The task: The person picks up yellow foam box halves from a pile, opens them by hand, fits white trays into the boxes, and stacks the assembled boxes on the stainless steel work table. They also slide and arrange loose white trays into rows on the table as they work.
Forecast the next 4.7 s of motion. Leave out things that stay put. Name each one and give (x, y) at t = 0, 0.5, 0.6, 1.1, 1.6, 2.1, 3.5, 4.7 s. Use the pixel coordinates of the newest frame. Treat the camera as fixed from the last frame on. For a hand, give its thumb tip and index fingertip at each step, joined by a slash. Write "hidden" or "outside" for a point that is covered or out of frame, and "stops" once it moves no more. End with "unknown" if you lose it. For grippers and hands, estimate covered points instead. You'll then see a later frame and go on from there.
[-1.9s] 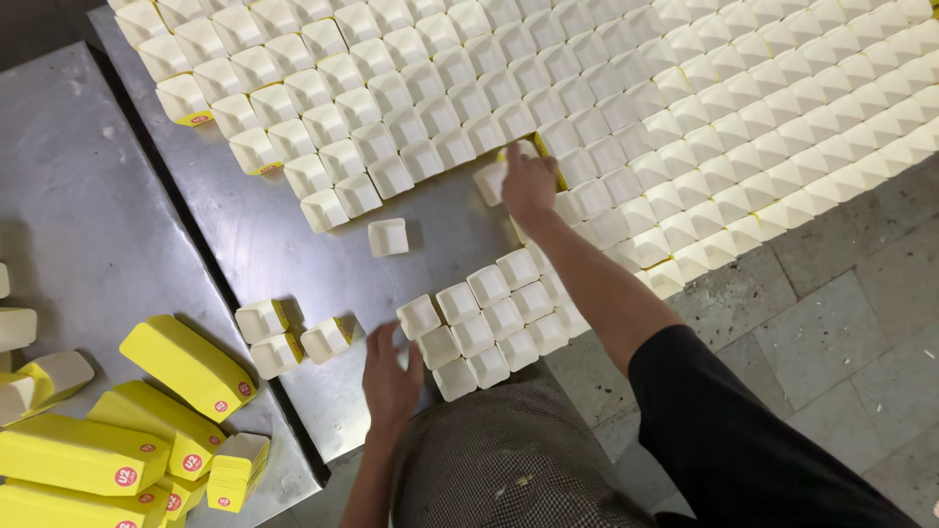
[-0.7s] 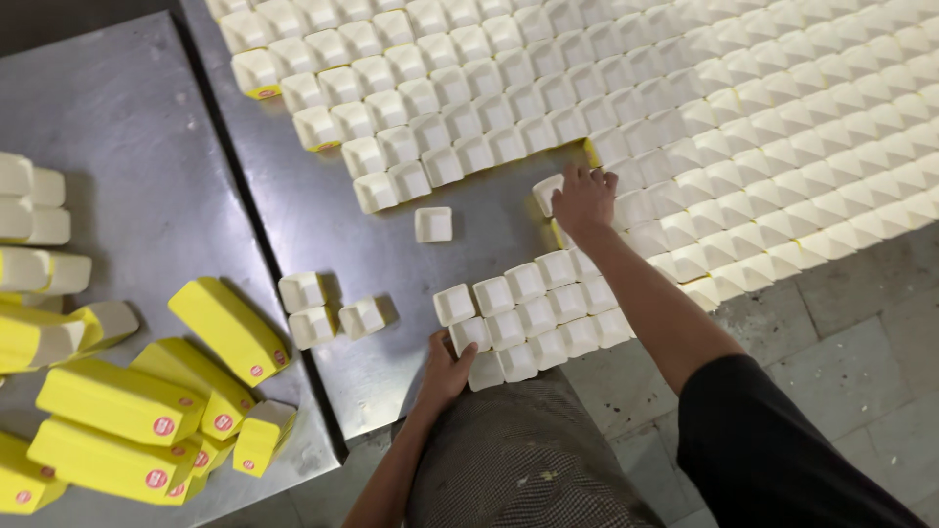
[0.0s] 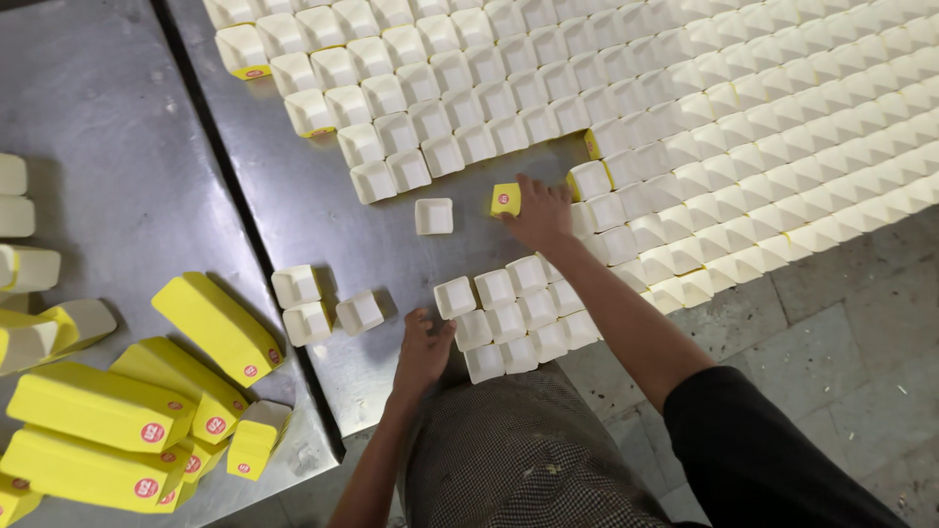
small white-and-yellow tray: (433, 216) (433, 216) (433, 216) (426, 218) (418, 254) (495, 180) hidden hidden
small white-and-yellow tray: (359, 312) (359, 312) (359, 312) (363, 309) (408, 271) (467, 192) (556, 154) (536, 163)
small white-and-yellow tray: (506, 199) (549, 177) (556, 181) (560, 191) stops
left hand: (453, 320)/(421, 305) (443, 327)/(414, 309) (436, 331)/(410, 314) (371, 321)/(357, 285) (423, 279)/(403, 251) (432, 285)/(398, 252) (452, 276)/(437, 255) (318, 319)/(298, 282)
right hand: (498, 213)/(517, 172) (524, 182)/(519, 160) (533, 190)/(527, 164) (422, 232)/(416, 202) (403, 236)/(404, 222) (486, 186)/(490, 149) (574, 151)/(578, 125) (426, 288)/(423, 265)

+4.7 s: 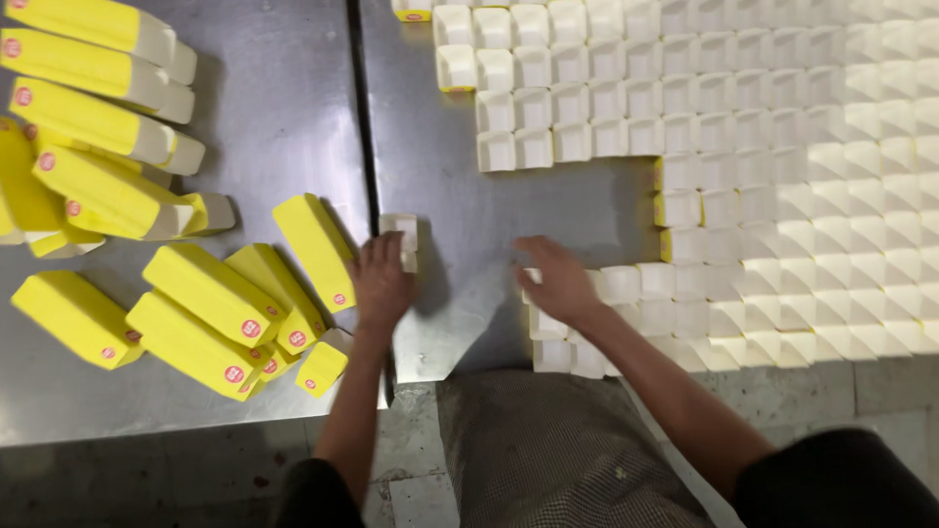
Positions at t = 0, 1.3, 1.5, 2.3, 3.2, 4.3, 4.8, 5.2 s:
nested stack of yellow paper trays: (315, 251) (315, 251) (315, 251) (315, 251) (315, 251) (432, 412) (415, 444) (422, 454)
small white-and-yellow tray: (399, 229) (650, 171) (647, 169) (644, 178) stops
small white-and-yellow tray: (402, 258) (641, 212) (640, 210) (646, 216) stops
left hand: (407, 269)/(400, 229) (650, 186)/(647, 190) (648, 185)/(645, 189) (513, 333)/(481, 308) (477, 306)/(426, 272) (410, 420)/(433, 361) (418, 445)/(445, 391) (448, 490)/(444, 391)
right hand: (521, 269)/(524, 245) (674, 412)/(675, 403) (686, 403)/(687, 393) (614, 392)/(616, 387) (582, 394)/(574, 393) (475, 350)/(483, 348) (500, 435)/(481, 420) (489, 448)/(487, 432)

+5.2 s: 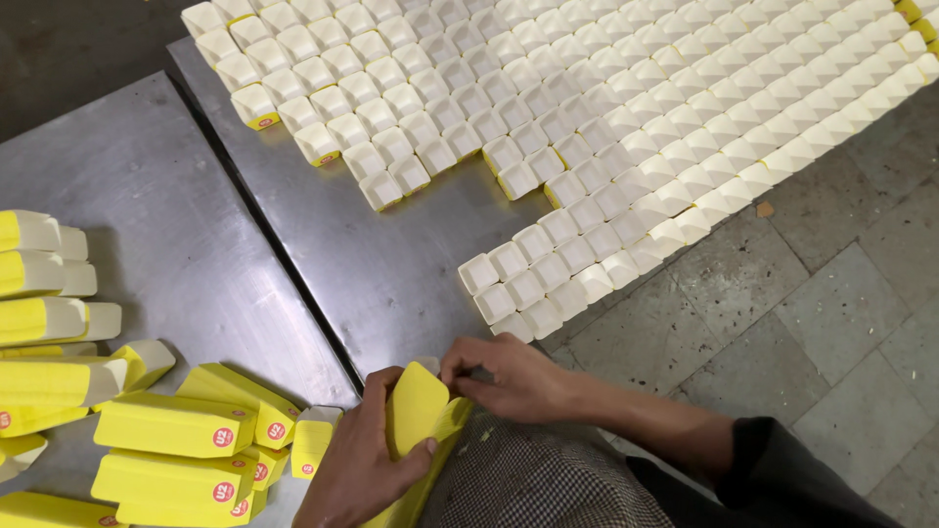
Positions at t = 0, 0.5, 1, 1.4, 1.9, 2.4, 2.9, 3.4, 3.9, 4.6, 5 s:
nested stack of yellow paper trays: (418, 440) (417, 442) (429, 454) (417, 436) (424, 418) (420, 412) (424, 432) (425, 434) (419, 428) (409, 423) (407, 416)
pair of white-and-yellow trays: hidden (456, 289) (437, 346) (483, 194) (482, 179) stops
pair of white-and-yellow trays: hidden hidden hidden hidden hidden hidden hidden (445, 343) (517, 209) stops
left hand: (440, 440)/(406, 369) (410, 412)/(399, 370) (424, 409)/(419, 371) (411, 405)/(405, 369) (416, 391)/(407, 358) (412, 378)/(403, 352) (416, 390)/(414, 362) (419, 399)/(416, 369) (409, 392)/(406, 363) (397, 386)/(394, 358) (390, 388)/(391, 359)
right hand: (459, 388)/(450, 375) (466, 340)/(452, 327) (445, 363)/(446, 351) (488, 189)/(475, 187) (489, 181)/(475, 179) (447, 281)/(440, 270) (449, 363)/(443, 355) (439, 362)/(445, 350) (525, 201)/(533, 187) (521, 204)/(521, 191) (524, 204)/(522, 192)

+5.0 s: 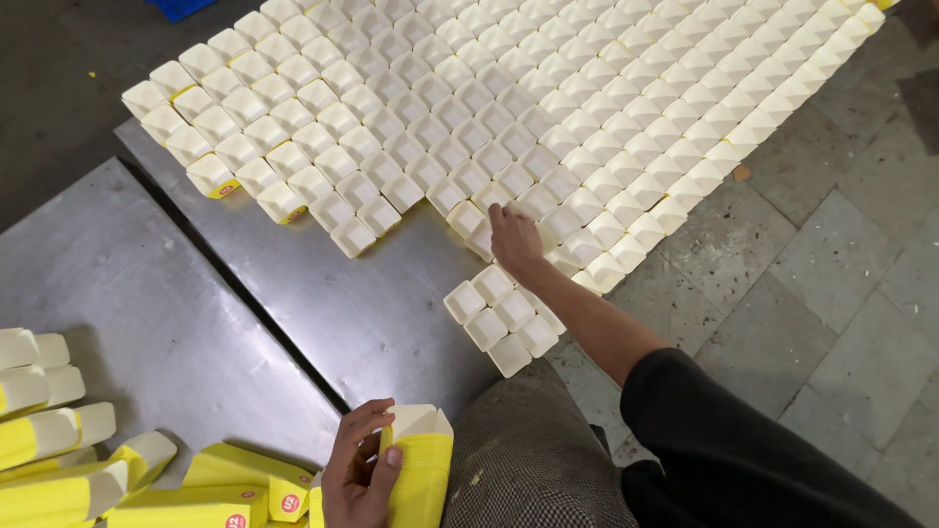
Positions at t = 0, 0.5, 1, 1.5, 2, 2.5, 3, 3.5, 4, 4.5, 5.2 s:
nested stack of yellow paper trays: (420, 466) (423, 471) (425, 473) (424, 474) (421, 473) (434, 508) (425, 522) outside outside (435, 513) (439, 507)
bunch of white-and-yellow trays: hidden hidden hidden hidden hidden hidden hidden (406, 437) (384, 405) (402, 395) (402, 397)
left hand: (396, 447)/(391, 417) (407, 445)/(400, 416) (412, 445)/(405, 415) (411, 443)/(404, 413) (403, 443)/(394, 414) (416, 470)/(409, 442) (411, 476)/(399, 450) (420, 489)/(403, 462) (422, 498)/(405, 472) (444, 493)/(425, 463) (450, 490)/(431, 458)
right hand: (499, 226)/(495, 215) (503, 227)/(503, 214) (492, 230)/(479, 219) (480, 238)/(457, 216) (462, 257)/(435, 238) (442, 456)/(424, 447) (440, 444)/(422, 435) (418, 420)/(419, 409) (431, 451)/(424, 425) (445, 426)/(448, 413) (459, 429)/(434, 405)

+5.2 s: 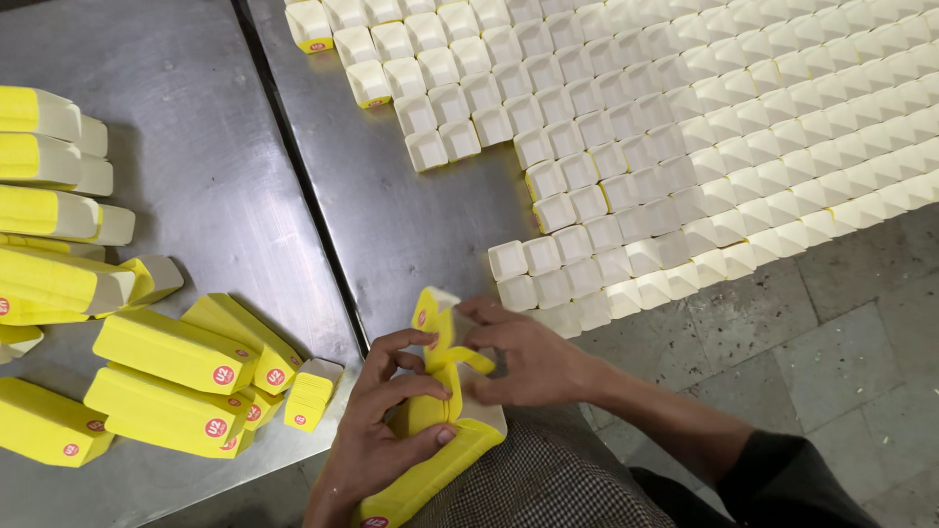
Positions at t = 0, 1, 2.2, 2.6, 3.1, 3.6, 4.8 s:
nested stack of yellow paper trays: (437, 447) (427, 439) (402, 440) (402, 468) (402, 482) (414, 474) (355, 439)
bunch of white-and-yellow trays: (446, 331) (513, 191) (526, 236) (526, 236) (526, 236) (526, 236) hidden
bunch of white-and-yellow trays: hidden hidden hidden (431, 384) (434, 367) (410, 337) (485, 195)
left hand: (451, 435)/(445, 398) (441, 425)/(434, 387) (400, 394)/(397, 368) (409, 412)/(401, 382) (418, 444)/(401, 408) (430, 448)/(412, 415) (312, 396)/(313, 370)
right hand: (477, 382)/(459, 349) (524, 210)/(521, 205) (463, 325)/(451, 317) (453, 373)/(444, 365) (440, 347)/(444, 337) (443, 397)/(447, 380) (497, 211)/(496, 210)

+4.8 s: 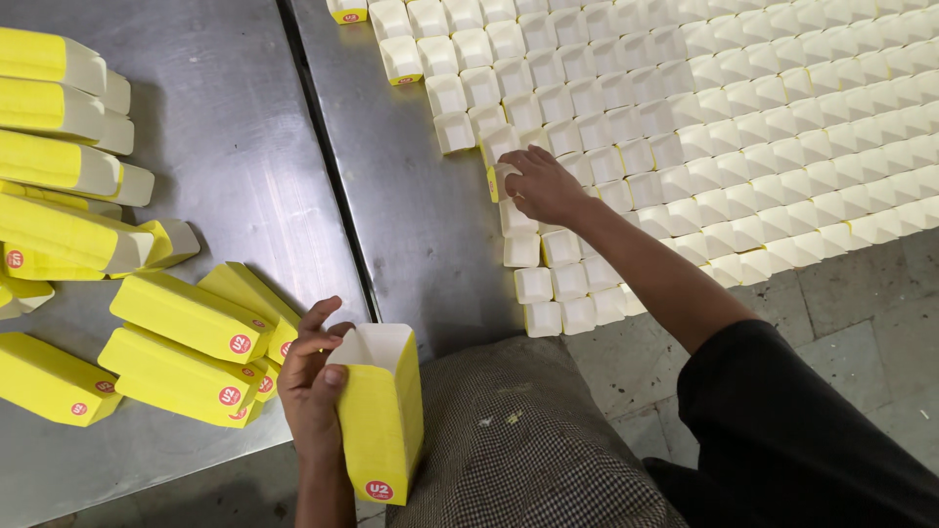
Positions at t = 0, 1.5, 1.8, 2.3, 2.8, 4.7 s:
nested stack of yellow paper trays: (379, 414) (376, 443) (377, 447) (374, 455) (407, 455) (369, 395)
bunch of white-and-yellow trays: (509, 182) (512, 196) (519, 226) (519, 226) (519, 226) hidden
left hand: (339, 367)/(339, 342) (322, 399)/(328, 375) (326, 404)/(333, 376) (322, 407)/(332, 383) (387, 414)/(387, 363) (338, 393)/(335, 376)
right hand: (519, 199)/(518, 198) (515, 251)/(494, 231) (513, 306)/(504, 274) (521, 368)/(533, 354) (517, 353)/(521, 338) (422, 390)/(409, 368)

